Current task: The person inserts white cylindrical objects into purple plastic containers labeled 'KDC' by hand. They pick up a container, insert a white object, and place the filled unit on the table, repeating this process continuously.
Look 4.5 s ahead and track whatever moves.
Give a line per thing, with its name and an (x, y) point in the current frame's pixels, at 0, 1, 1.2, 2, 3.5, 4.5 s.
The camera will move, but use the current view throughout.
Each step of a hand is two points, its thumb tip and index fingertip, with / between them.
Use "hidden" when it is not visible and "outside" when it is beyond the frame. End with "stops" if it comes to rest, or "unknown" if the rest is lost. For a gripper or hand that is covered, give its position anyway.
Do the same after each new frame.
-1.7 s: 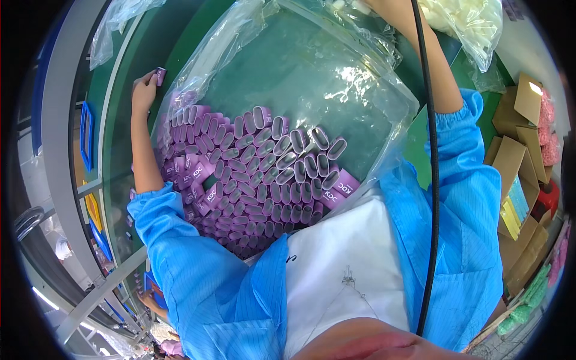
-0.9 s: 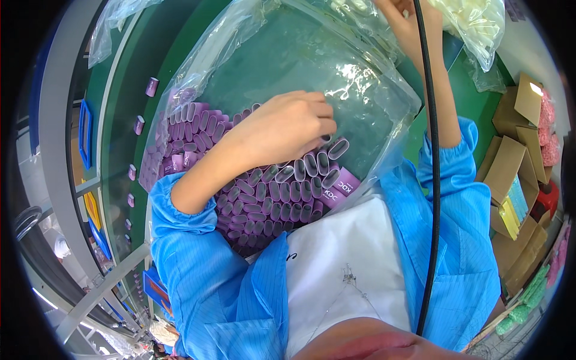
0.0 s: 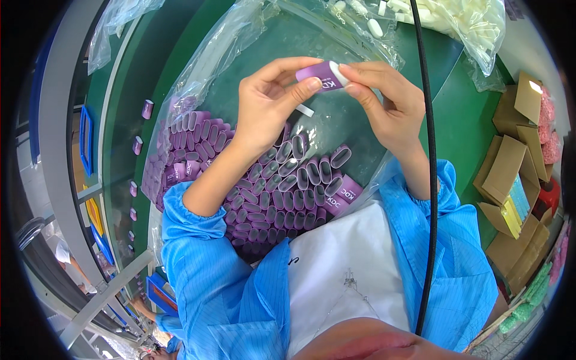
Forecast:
purple KDC container: (320, 76) (155, 72) (152, 81) (139, 147) stops
purple KDC container: (280, 132) (280, 132) (280, 132) (291, 122) (306, 95) (310, 97)
white oblong insert: (305, 110) (299, 107) (297, 113) (327, 90) (318, 90) (324, 93)
left hand: (316, 83)/(315, 62) (152, 71)/(149, 70) (144, 78)/(138, 78) (286, 112)/(279, 105) (321, 104)/(320, 78) (319, 109)/(324, 81)
right hand: (343, 86)/(344, 73) (301, 107)/(312, 96) (298, 115)/(305, 104) (328, 99)/(333, 88) (325, 97)/(322, 88) (335, 100)/(335, 90)

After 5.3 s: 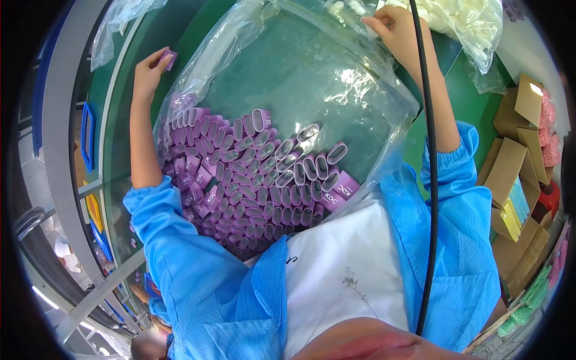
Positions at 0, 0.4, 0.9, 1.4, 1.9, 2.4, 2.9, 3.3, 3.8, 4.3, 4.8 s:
purple KDC container: (167, 59) (138, 160) stops
purple KDC container: (308, 134) (308, 134) (307, 92) (307, 90) (311, 92) (188, 50) (142, 130) stops
purple KDC container: (337, 153) (337, 153) (337, 153) (337, 153) (337, 153) (337, 153) (337, 153) (335, 129) (313, 88) stops
white oblong insert: (370, 30) (359, 53) (342, 89) (326, 88) (329, 92) (193, 42) hidden hidden hidden hidden hidden
left hand: (169, 57)/(167, 49) (288, 102)/(290, 57) (315, 104)/(311, 87) (321, 105)/(322, 80) (323, 106)/(323, 81) (189, 49)/(186, 42) (270, 73)/(266, 50) (342, 141)/(341, 125) (324, 101)/(324, 80) (325, 102)/(325, 76) (324, 97)/(324, 74)
right hand: (373, 24)/(380, 19) (374, 23)/(376, 10) (349, 97)/(348, 90) (332, 95)/(331, 86) (340, 100)/(337, 91) (397, 21)/(398, 11) (374, 2)/(383, 4) outside (334, 100)/(341, 86) (339, 92)/(338, 82) (342, 95)/(342, 84)

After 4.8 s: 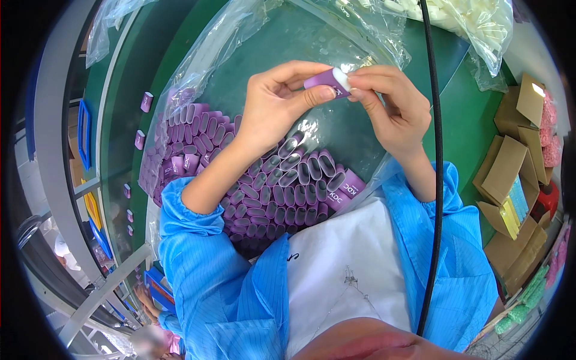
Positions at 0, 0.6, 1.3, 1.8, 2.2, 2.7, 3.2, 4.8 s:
purple KDC container: (325, 84) (164, 53) (124, 177) stops
purple KDC container: (262, 117) (262, 117) (265, 113) (291, 73) (297, 84) (297, 89) (297, 92) (127, 140)
white oblong insert: hidden hidden hidden (334, 87) (340, 107) (324, 83) (319, 89) hidden
left hand: (329, 94)/(328, 70) (161, 49)/(162, 47) (277, 109)/(255, 98) (300, 76)/(296, 58) (313, 91)/(307, 75) (318, 97)/(313, 77) (315, 100)/(316, 76) (259, 117)/(244, 100)
right hand: (348, 92)/(349, 81) outside outside (342, 97)/(337, 86) (348, 111)/(346, 104) (334, 86)/(331, 76) (331, 94)/(324, 83) outside

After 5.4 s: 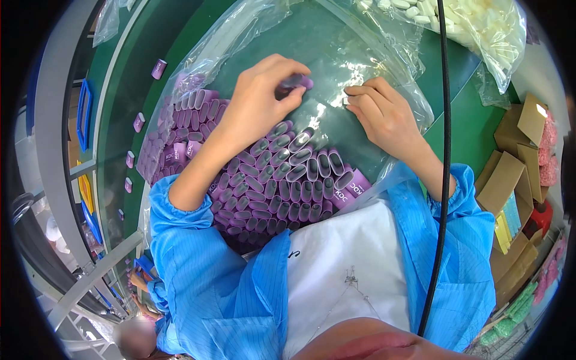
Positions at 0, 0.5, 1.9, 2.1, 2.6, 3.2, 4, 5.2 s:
purple KDC container: (295, 84) (304, 88) (298, 90) (296, 90) (298, 90) (303, 92) (147, 97) (124, 148)
white oblong insert: (347, 100) (352, 101) (309, 92) (307, 91) (309, 90) hidden hidden hidden
left hand: (298, 90)/(302, 74) (316, 101)/(315, 77) (317, 104)/(312, 90) (319, 104)/(312, 90) (319, 102)/(312, 88) (319, 105)/(311, 89) (147, 88)/(135, 75) (298, 247)/(296, 239)
right hand: (357, 111)/(357, 105) (364, 107)/(364, 103) (334, 95)/(319, 88) (329, 96)/(318, 89) (315, 98)/(319, 87) (307, 84)/(313, 79) (374, 50)/(372, 40) outside

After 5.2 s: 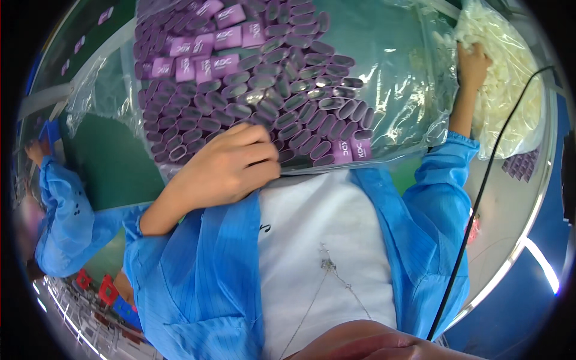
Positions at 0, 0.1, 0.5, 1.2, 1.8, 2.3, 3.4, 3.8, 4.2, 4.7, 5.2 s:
purple KDC container: (322, 25) (322, 25) (322, 25) (322, 25) (322, 25) hidden (340, 16) outside outside outside outside
handful of white inserts: (470, 47) (471, 48) (474, 46) (401, 49) (382, 62) stops
handful of white inserts: hidden hidden hidden hidden (482, 51) (478, 51) (404, 54) (404, 54) hidden hidden hidden
left hand: (263, 183)/(272, 172) (263, 186)/(268, 177) (274, 184)/(274, 173) (316, 139)/(324, 124) (306, 104)/(312, 90) (323, 31)/(324, 25) (335, 15)/(343, 2) outside (333, 20)/outside (329, 25)/(339, 2) (328, 23)/outside
right hand: (457, 41)/(474, 42) (458, 45)/(476, 44) (462, 41)/(476, 42) (376, 59)/(384, 39) (466, 40)/(489, 44) (468, 48)/(485, 52) (384, 5)/outside outside outside (344, 10)/outside (350, 15)/outside

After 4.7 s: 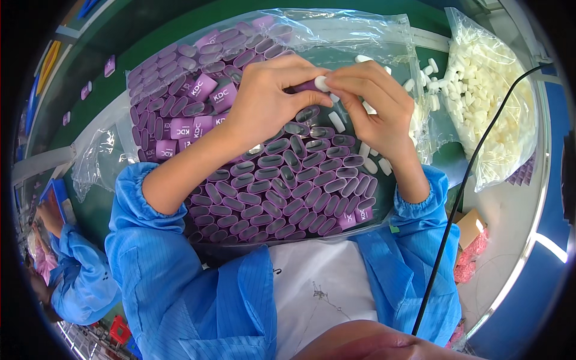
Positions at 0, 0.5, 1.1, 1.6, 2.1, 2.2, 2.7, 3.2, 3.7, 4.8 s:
purple KDC container: (306, 85) (305, 81) (312, 92) (234, 49) (182, 28) (170, 25) stops
purple KDC container: hidden hidden hidden (305, 112) (305, 112) (309, 109) (322, 96) (311, 88) (307, 92) (181, 4)
white oblong insert: hidden hidden hidden (334, 92) (332, 92) (335, 88) (355, 78) (325, 91) hidden hidden
left hand: (321, 101)/(328, 74) (320, 101)/(330, 67) (321, 106)/(338, 74) outside (247, 8)/outside (311, 92)/(309, 68) (325, 106)/(328, 90) (320, 102)/(317, 87) (311, 106)/(312, 92) outside
right hand: (334, 87)/(329, 78) (341, 91)/(335, 78) (333, 106)/(325, 85) (350, 86)/(342, 72) (338, 97)/(328, 87) (340, 94)/(332, 83) (355, 85)/(353, 71) (334, 95)/(329, 89) (332, 101)/(324, 95) (322, 87)/(314, 75)

